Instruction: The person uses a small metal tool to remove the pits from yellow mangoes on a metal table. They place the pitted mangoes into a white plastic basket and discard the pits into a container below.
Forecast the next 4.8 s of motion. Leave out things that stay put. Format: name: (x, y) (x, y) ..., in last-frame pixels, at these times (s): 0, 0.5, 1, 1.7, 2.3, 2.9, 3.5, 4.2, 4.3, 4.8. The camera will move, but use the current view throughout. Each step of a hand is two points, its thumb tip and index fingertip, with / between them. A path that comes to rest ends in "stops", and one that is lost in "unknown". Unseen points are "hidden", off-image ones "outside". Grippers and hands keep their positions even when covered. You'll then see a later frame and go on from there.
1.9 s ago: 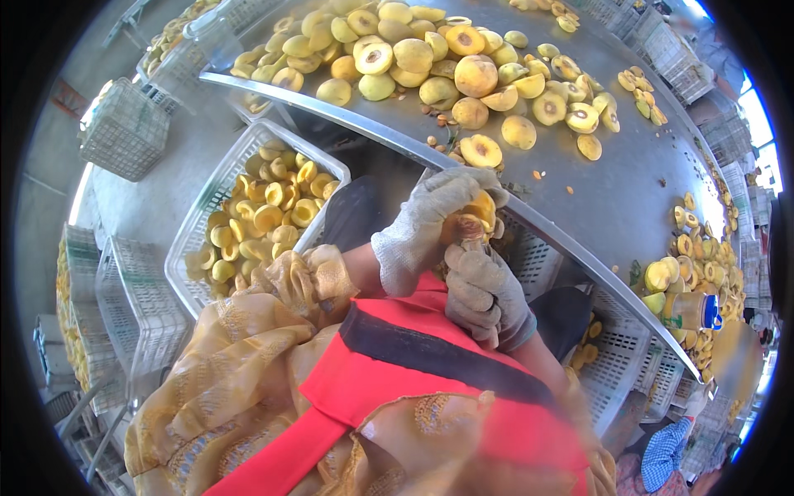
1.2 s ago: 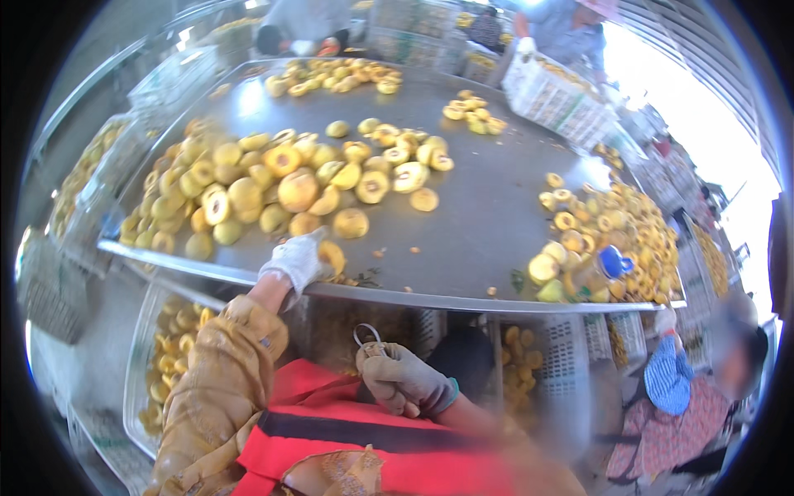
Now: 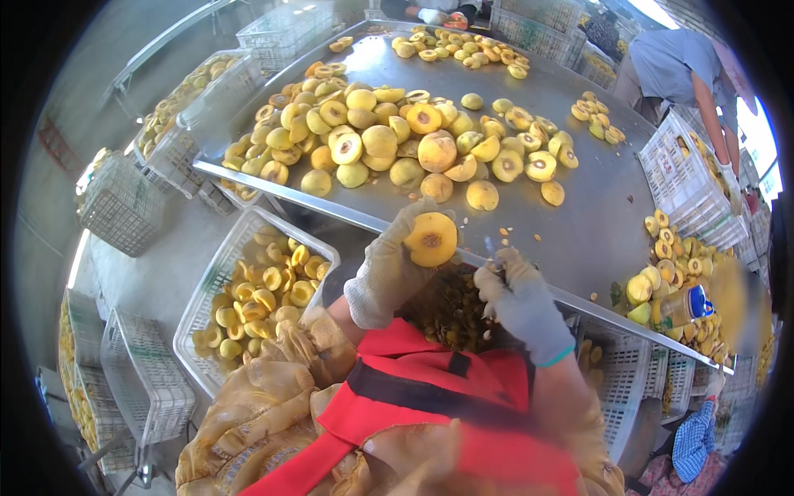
small metal pitting tool: (495, 267) (464, 280) (502, 327) (514, 312) (482, 263) (452, 261) (450, 264) (439, 280) (441, 280) (436, 293)
yellow fruit half: (431, 239) (459, 252) hidden hidden hidden hidden hidden hidden hidden hidden
yellow fruit half: (347, 148) (347, 148) (347, 148) (361, 156) (432, 239) (435, 237) (430, 237) (430, 253) (433, 254) (451, 264)
left hand: (412, 218)/(435, 208) (465, 244)/(474, 229) (382, 290)/(383, 283) (370, 157)/(365, 139) (418, 231)/(442, 206) (448, 253)/(442, 206) (446, 263)/(437, 201) (445, 280)/(441, 221) (444, 278)/(444, 223) (456, 247)/(461, 250)
right hand: (483, 279)/(485, 271) (450, 289)/(449, 270) (496, 348)/(499, 353) (502, 327)/(498, 338) (457, 267)/(455, 274) (439, 276)/(443, 243) (429, 295)/(425, 278) (433, 288)/(432, 264) (430, 301)/(426, 282) (427, 312)/(425, 314)

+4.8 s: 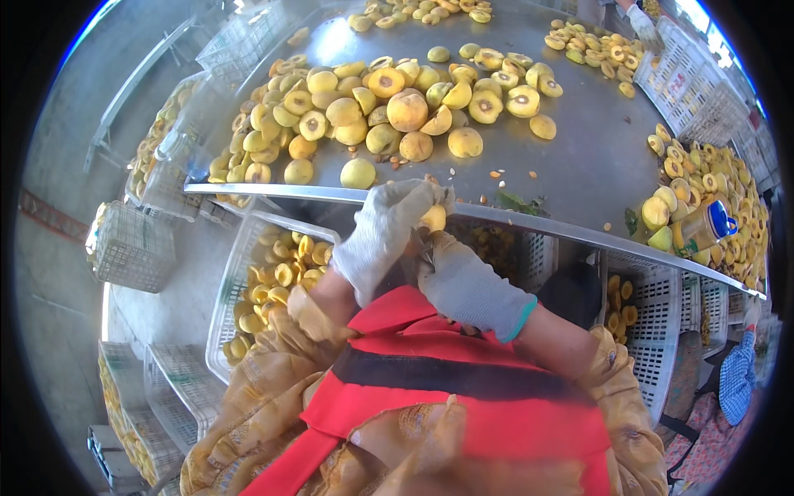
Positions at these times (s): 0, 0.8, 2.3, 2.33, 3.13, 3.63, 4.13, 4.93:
small metal pitting tool: (424, 252) (427, 253) (449, 233) (449, 234) (438, 254) (469, 257) (475, 254) (439, 220)
yellow fruit half: (432, 218) (405, 214) hidden hidden hidden hidden hidden hidden
greenish-yellow fruit half: (357, 174) (357, 174) (416, 222) (416, 222) (448, 240) (316, 266) hidden hidden
yellow fruit half: (299, 172) (299, 172) (299, 172) (299, 172) (299, 172) (299, 172) (327, 181) (406, 209)
left hand: (429, 199)/(440, 201) (378, 181)/(415, 189) (410, 213)/(423, 189) (413, 215)/(423, 190) (455, 221)/(460, 218) (333, 234)/(332, 226) (355, 171)/(343, 156) (427, 218)/(420, 176)
right hand: (418, 274)/(419, 277) (428, 278)/(436, 288) (437, 258)/(438, 256) (434, 259)/(435, 257) (420, 282)/(438, 289) (472, 282)/(483, 296) (473, 280)/(481, 295) (430, 246)/(422, 230)

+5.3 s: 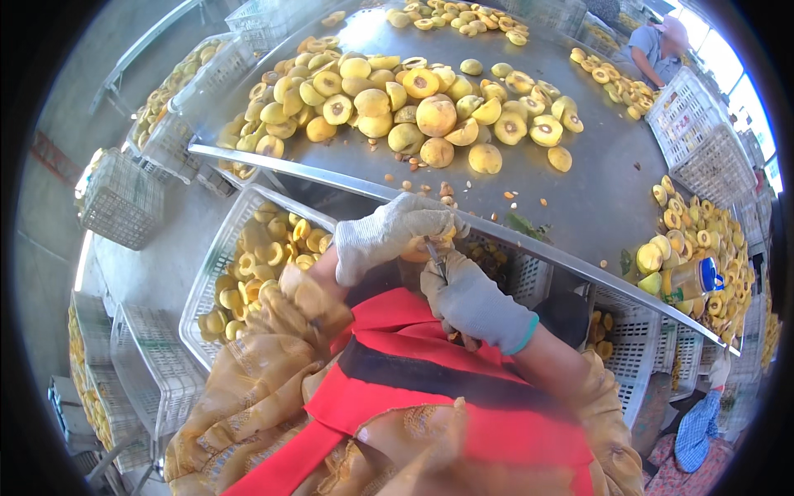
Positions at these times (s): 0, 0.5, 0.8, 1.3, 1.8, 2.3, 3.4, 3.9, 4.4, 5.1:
small metal pitting tool: (435, 259) (450, 257) (453, 262) (481, 265) (477, 252) (461, 217) (438, 269) (478, 265) (488, 267) (457, 226)
yellow fruit half: (428, 243) (448, 248) (453, 244) hidden hidden hidden hidden hidden hidden hidden
yellow fruit half: (372, 103) (372, 103) (372, 103) (372, 103) (371, 132) (434, 212) (442, 244) (381, 239) hidden hidden
yellow fruit half: hidden hidden hidden hidden hidden (368, 150) (368, 150) (368, 150) (373, 149) (436, 212)
left hand: (448, 221)/(457, 235) (459, 230)/(462, 234) (449, 219)/(459, 223) (371, 107)/(357, 69) (364, 120)/(377, 117) (414, 177)/(445, 177) (458, 236)/(459, 234) (391, 201)/(406, 208) (382, 161)/(361, 139) (421, 205)/(441, 172)
right hand: (426, 282)/(425, 282) (434, 277)/(444, 292) (449, 283)/(452, 290) (474, 291)/(479, 298) (469, 278)/(475, 289) (451, 238)/(457, 239) (422, 288)/(426, 294) (477, 299)/(476, 310) (480, 292)/(484, 303) (444, 254)/(443, 237)

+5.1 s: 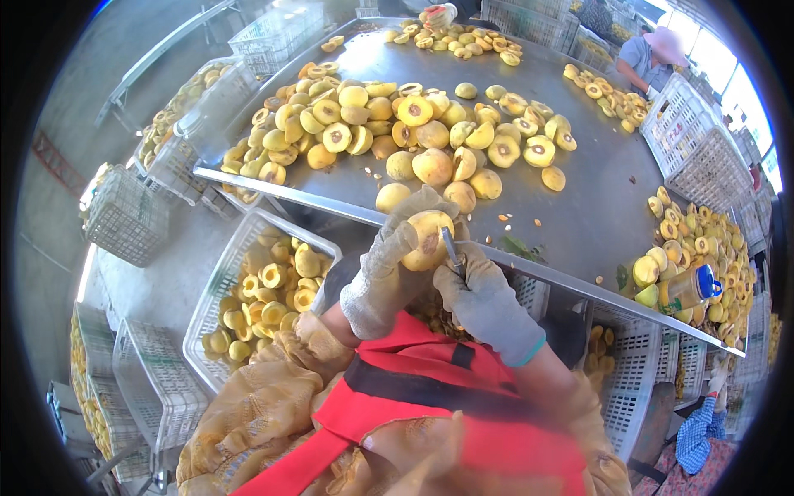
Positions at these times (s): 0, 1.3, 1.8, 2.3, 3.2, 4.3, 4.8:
small metal pitting tool: (452, 250) (442, 288) (444, 285) (516, 307) (476, 307) (464, 290) (444, 304)
yellow fruit half: (428, 239) (435, 270) (440, 256) hidden hidden hidden hidden
yellow fruit half: (395, 197) (395, 197) (395, 197) (404, 196) (445, 262) (442, 275) (448, 274)
left hand: (414, 232)/(435, 200) (449, 262)/(455, 256) (432, 222)/(451, 223) (405, 213)/(413, 189) (465, 282)/(454, 237) (433, 266)/(450, 243) (452, 252)/(461, 260)
right hand: (439, 278)/(438, 261) (425, 308)/(431, 314) (429, 320)/(435, 327) (518, 281)/(506, 313) (486, 281)/(465, 325) (451, 310)/(452, 306) (434, 318)/(441, 317)

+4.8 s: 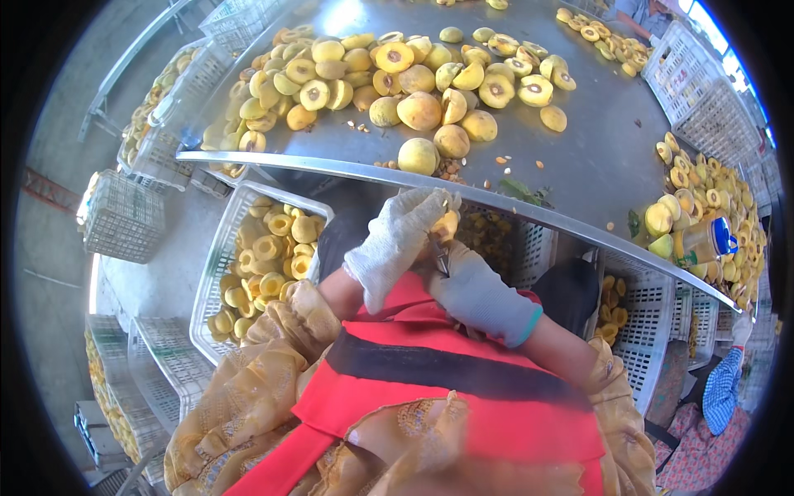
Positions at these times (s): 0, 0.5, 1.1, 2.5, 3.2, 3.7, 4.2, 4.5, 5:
small metal pitting tool: (442, 258) (468, 255) (483, 257) hidden (434, 255) (459, 250) (480, 246) (462, 232) (428, 206)
yellow fruit half: (443, 224) (460, 232) hidden hidden hidden hidden hidden hidden hidden
greenish-yellow fruit half: (418, 156) (418, 156) (418, 156) (437, 214) (433, 225) (424, 240) (307, 275) hidden hidden
left hand: (445, 198)/(457, 208) (467, 219)/(472, 221) (367, 160)/(356, 143) (460, 230)/(452, 177) (442, 219)/(441, 211) (438, 238)/(452, 223) (311, 246)/(319, 248) (272, 251)/(261, 238) (303, 231)/(298, 223)
right hand: (432, 274)/(440, 272) (446, 277)/(459, 284) (482, 295)/(495, 302) (436, 265)/(430, 257) (416, 278)/(421, 287) (440, 293)/(435, 285) (479, 268)/(472, 260) (472, 261)/(473, 276) (410, 247)/(423, 239)

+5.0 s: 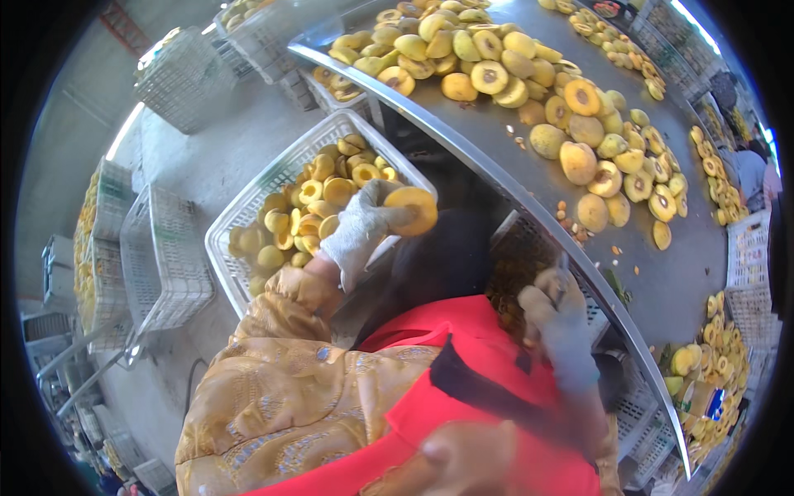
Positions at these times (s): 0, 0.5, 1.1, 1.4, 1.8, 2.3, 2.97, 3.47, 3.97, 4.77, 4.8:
small metal pitting tool: (562, 267) (597, 280) (596, 284) (593, 302) (597, 320) (608, 333) (594, 286) (587, 299) (580, 312) (593, 323) (589, 321)
yellow fruit half: (409, 211) (555, 271) (568, 286) (511, 251) hidden hidden hidden hidden hidden hidden hidden
large orange-yellow fruit half: (578, 162) (578, 162) (578, 162) (578, 162) (578, 162) (569, 183) (584, 275) (576, 285) (580, 291) (599, 290) (595, 279)
left hand: (416, 210)/(407, 195) (553, 259)/(563, 237) (574, 285)/(572, 246) (511, 250)/(511, 204) (531, 192)/(546, 139) (580, 188)/(574, 160) (594, 223)/(605, 235) (602, 274)/(589, 247) (599, 287)/(594, 280) (605, 297)/(612, 259) (607, 290)/(610, 251)
right hand: (526, 294)/(540, 291) (554, 285)/(575, 279) (573, 286)/(577, 283) (574, 313)/(576, 312) (579, 333)/(580, 335) (592, 351)/(591, 347) (577, 309)/(586, 288) (543, 320)/(558, 309) (561, 332)/(557, 343) (583, 345)/(574, 357) (582, 344)/(573, 357)

